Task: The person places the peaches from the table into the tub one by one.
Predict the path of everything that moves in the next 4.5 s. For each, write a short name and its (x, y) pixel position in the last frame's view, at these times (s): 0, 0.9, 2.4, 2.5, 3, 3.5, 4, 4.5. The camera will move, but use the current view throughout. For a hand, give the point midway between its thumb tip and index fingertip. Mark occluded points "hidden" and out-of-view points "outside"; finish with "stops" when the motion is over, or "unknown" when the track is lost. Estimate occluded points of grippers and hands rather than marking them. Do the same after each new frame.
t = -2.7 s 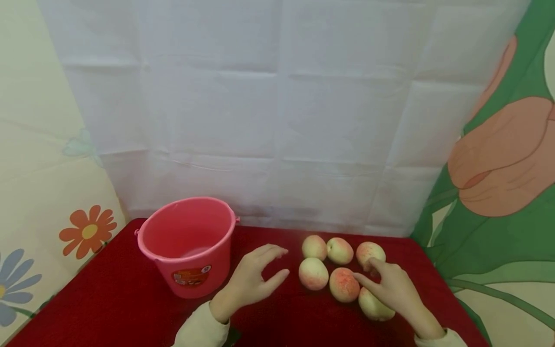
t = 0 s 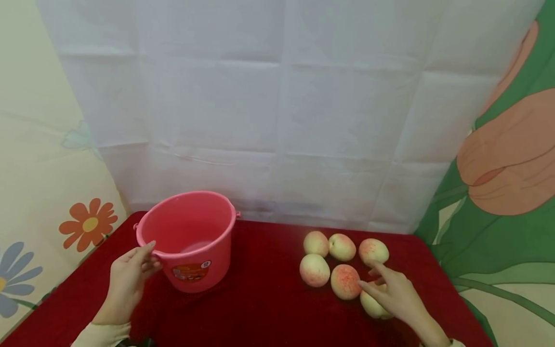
pink plastic bucket: (187, 240) (200, 245) stops
pale yellow peach: (376, 302) (376, 302) (377, 296) (378, 296) (378, 291) (376, 279) (373, 272) (368, 262)
right hand: (364, 275) (368, 290) (371, 301) (372, 301) (372, 293) (371, 281) (368, 272) (363, 264)

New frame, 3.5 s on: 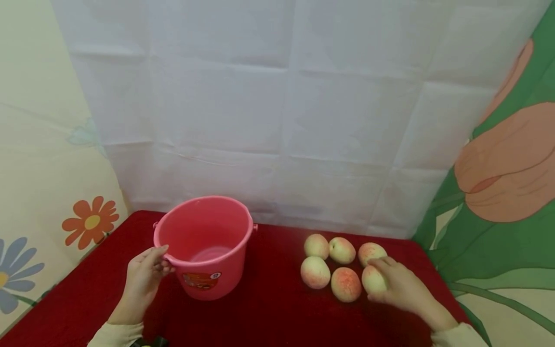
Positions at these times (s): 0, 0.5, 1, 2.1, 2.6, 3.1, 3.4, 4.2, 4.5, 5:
pale yellow peach: (376, 281) (373, 274) (369, 264) (359, 247) (348, 239) (342, 233) (338, 228) (322, 220) (317, 218) (307, 216)
right hand: (371, 283) (368, 274) (364, 266) (353, 249) (343, 240) (337, 233) (332, 229) (318, 222) (312, 219) (302, 216)

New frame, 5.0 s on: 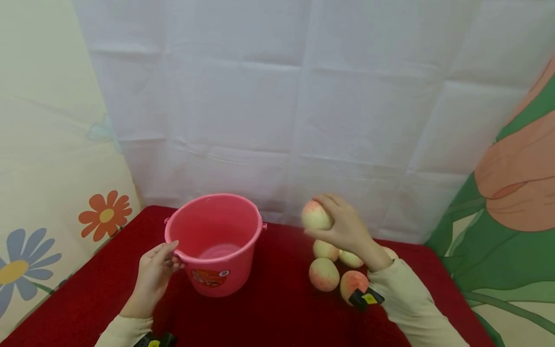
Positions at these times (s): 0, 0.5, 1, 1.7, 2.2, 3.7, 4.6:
pale yellow peach: (317, 217) (304, 216) (293, 214) (274, 214) (260, 213) (226, 213) (220, 210)
right hand: (311, 217) (298, 215) (286, 213) (265, 214) (253, 215) (216, 214) (209, 213)

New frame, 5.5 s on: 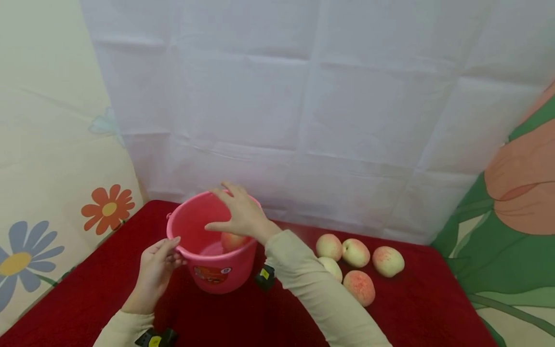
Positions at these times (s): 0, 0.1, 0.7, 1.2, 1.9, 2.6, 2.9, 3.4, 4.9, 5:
right hand: (209, 210) (211, 210) (226, 209) (244, 212) (270, 224) (287, 236) (295, 240) (309, 249) (341, 277) (343, 279)

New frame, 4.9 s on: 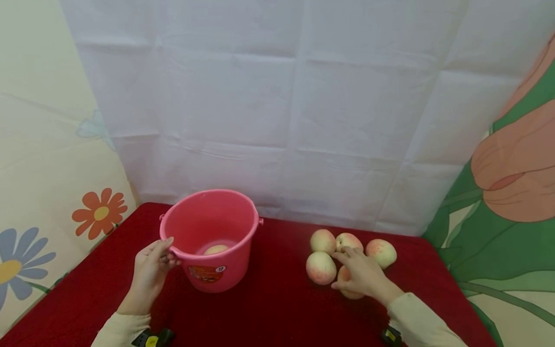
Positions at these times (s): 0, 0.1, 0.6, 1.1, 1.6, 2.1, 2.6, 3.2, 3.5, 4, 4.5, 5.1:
reddish peach: (352, 282) (352, 282) (351, 280) (350, 279) (349, 278) (349, 277) (351, 275) (351, 272) (351, 267) (350, 262) (351, 256) (354, 249)
right hand: (335, 272) (337, 273) (341, 278) (340, 284) (343, 285) (345, 285) (347, 279) (346, 272) (346, 270) (344, 263) (345, 255) (347, 248)

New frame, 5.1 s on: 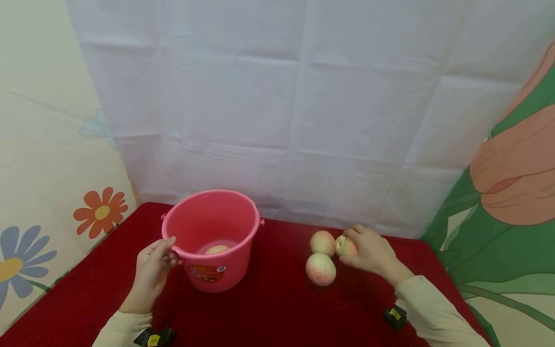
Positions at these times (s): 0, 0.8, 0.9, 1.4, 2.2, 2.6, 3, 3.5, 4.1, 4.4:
reddish peach: (355, 249) (355, 242) (356, 242) (356, 237) (354, 232) (352, 229) (351, 227) (344, 224) (337, 221) (334, 219)
right hand: (347, 249) (349, 242) (349, 241) (349, 237) (347, 233) (345, 230) (344, 228) (337, 224) (330, 220) (326, 218)

